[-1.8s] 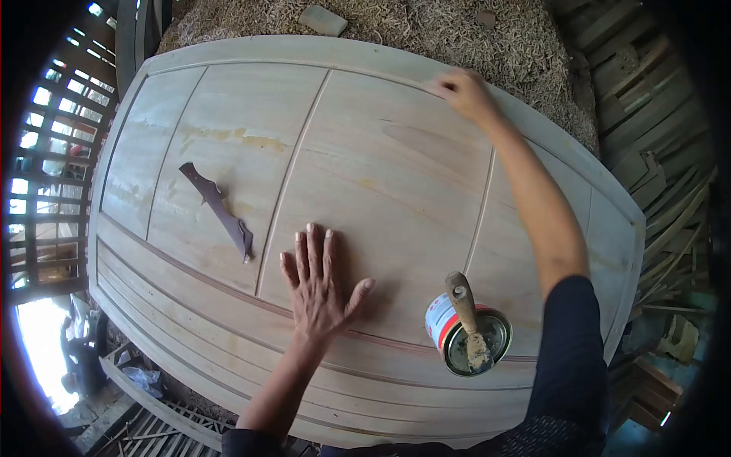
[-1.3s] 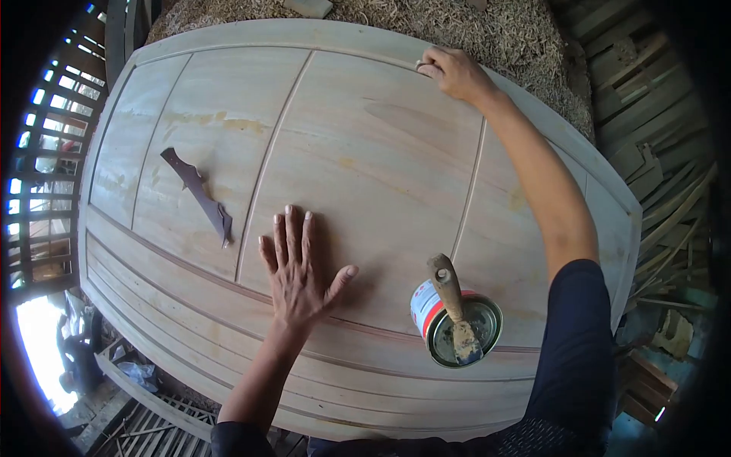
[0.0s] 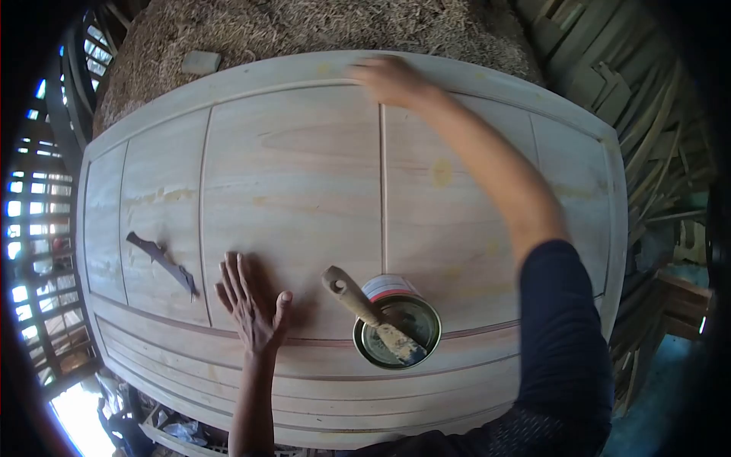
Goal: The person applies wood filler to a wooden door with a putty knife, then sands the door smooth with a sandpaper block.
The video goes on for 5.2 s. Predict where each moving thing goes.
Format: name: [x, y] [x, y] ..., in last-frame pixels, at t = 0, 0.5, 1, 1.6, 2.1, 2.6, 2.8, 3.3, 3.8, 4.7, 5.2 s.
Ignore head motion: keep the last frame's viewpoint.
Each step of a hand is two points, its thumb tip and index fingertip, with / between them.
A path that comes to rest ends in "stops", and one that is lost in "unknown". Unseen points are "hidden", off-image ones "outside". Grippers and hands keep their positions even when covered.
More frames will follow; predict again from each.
small folded sanding piece: [353, 74] [456, 83] [479, 90] [334, 77] [239, 94] [222, 98] [379, 78] [435, 84] [542, 113] [448, 89] [326, 83]
right hand: [368, 80]/[356, 76] [456, 89]/[453, 83] [480, 94]/[474, 88] [326, 84]/[325, 81] [240, 98]/[240, 98] [237, 98]/[233, 100] [397, 85]/[374, 79] [447, 94]/[433, 86] [552, 126]/[542, 112] [466, 96]/[447, 86] [323, 84]/[310, 82]

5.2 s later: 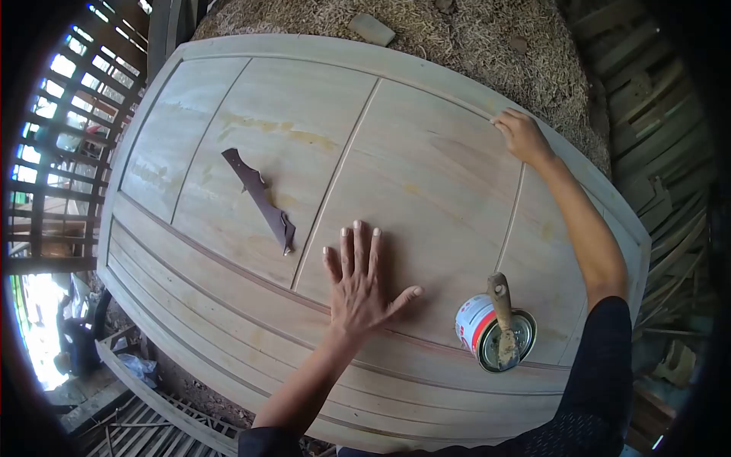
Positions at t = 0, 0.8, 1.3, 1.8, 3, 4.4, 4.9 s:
red and white wood filler can: [496, 332] [496, 332] [496, 332] [496, 332] [496, 332] [609, 351] [614, 348]
small folded sanding piece: [495, 120] [440, 92] [538, 144] [622, 225] hidden hidden hidden
right hand: [492, 119]/[481, 111] [451, 105]/[438, 99] [544, 162]/[540, 156] [624, 238]/[620, 229] outside unknown

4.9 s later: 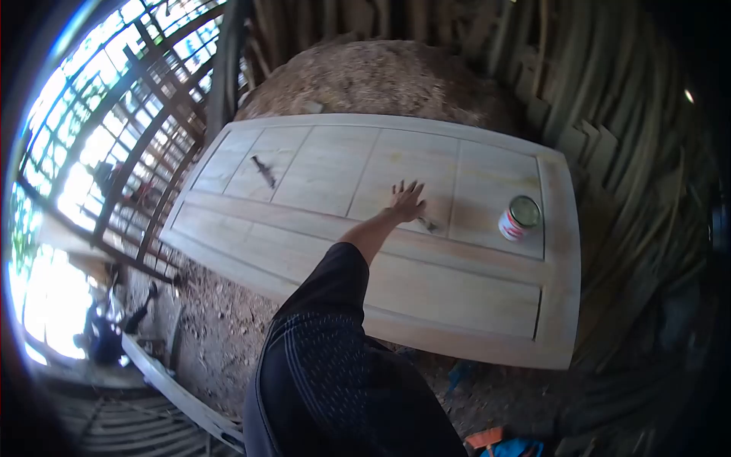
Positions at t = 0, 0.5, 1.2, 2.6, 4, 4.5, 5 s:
wooden-handled putty knife: [425, 222] [420, 212] [458, 227] stops
long torn dark sandpaper strip: [264, 171] [264, 171] [264, 171] [390, 246] [445, 285] stops
small dark sandpaper scrap: hidden hidden hidden [274, 180] [284, 185] [415, 271] [415, 271]
small folded sanding piece: hidden hidden hidden hidden [383, 362] [401, 357] [386, 242]
left hand: [431, 205]/[427, 180] [409, 217]/[412, 206] [370, 235]/[362, 214] [368, 246]/[373, 240] [283, 187]/[282, 185] [364, 251]/[369, 236] [244, 285]/[243, 279]

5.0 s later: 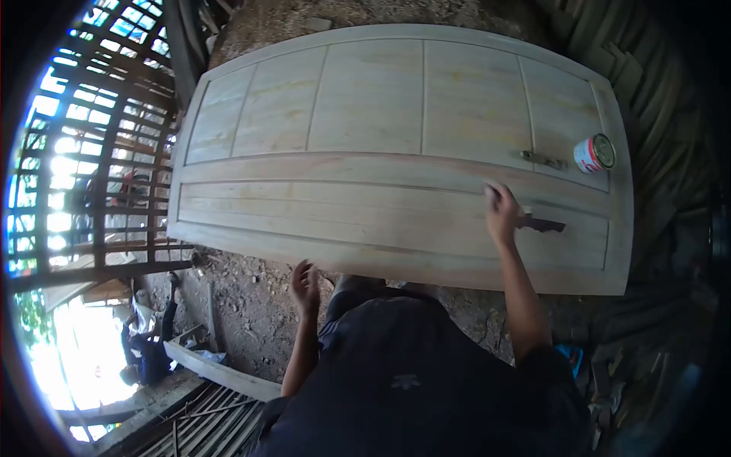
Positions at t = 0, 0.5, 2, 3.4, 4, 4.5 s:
small folded sanding piece: [490, 189] [408, 154] [369, 150] [194, 163] stops
left hand: [313, 269]/[306, 261] [275, 257]/[271, 254] [249, 290]/[250, 289] [205, 228]/[201, 241] stops
right hand: [488, 189]/[488, 182] [427, 158]/[416, 153] [374, 156]/[369, 154] [196, 165]/[193, 165] [194, 168]/[191, 168] [196, 165]/[196, 165]

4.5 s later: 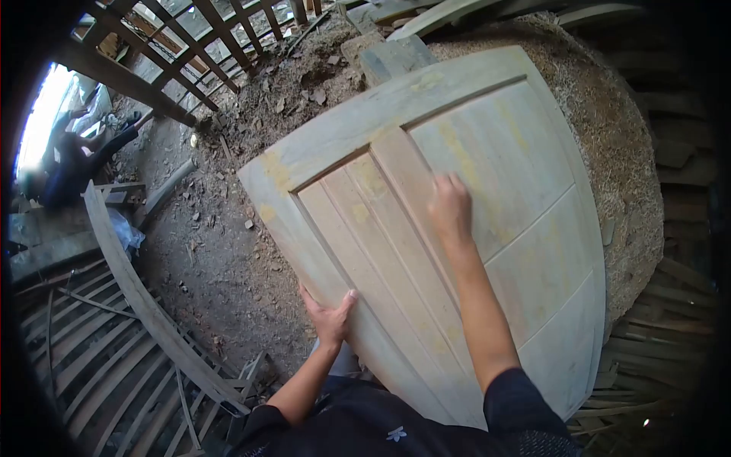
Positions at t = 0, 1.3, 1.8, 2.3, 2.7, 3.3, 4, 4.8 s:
small folded sanding piece: [436, 178] [447, 196] [494, 308] [514, 371] [523, 393] [529, 420] [595, 347] [600, 278]
left hand: [353, 293]/[308, 274] [354, 293]/[313, 273] [352, 291]/[320, 271] [380, 339]/[332, 330] [367, 370]/[359, 350] [384, 399]/[352, 381] [563, 278]/[579, 263] [564, 278]/[575, 259]
right hand: [437, 184]/[434, 180] [449, 210]/[445, 199] [490, 318]/[492, 312] [510, 377]/[512, 374] [520, 400]/[521, 398] [525, 423]/[528, 419] [596, 349]/[595, 346] [599, 279]/[599, 277]

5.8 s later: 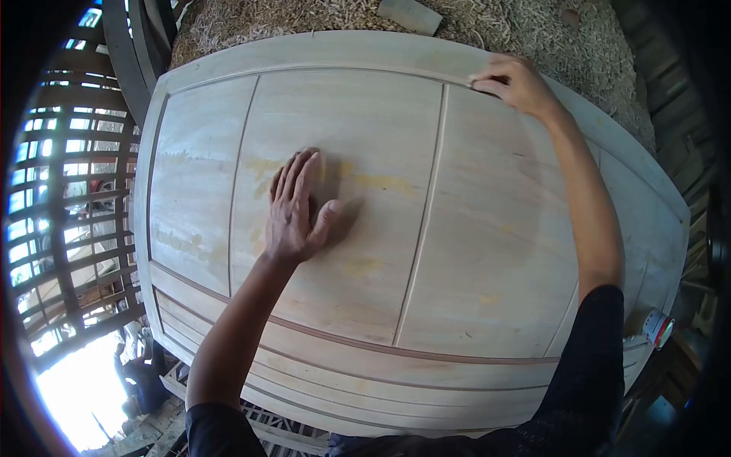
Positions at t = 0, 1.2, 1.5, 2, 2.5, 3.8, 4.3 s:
small folded sanding piece: [474, 82] [475, 78] [492, 80] [432, 71] [500, 88] [632, 162] [596, 141]
right hand: [472, 82]/[471, 77] [470, 84]/[493, 75] [492, 84]/[496, 79] [446, 77]/[449, 73] [496, 89]/[490, 83] [630, 170]/[627, 153] [598, 146]/[600, 143]

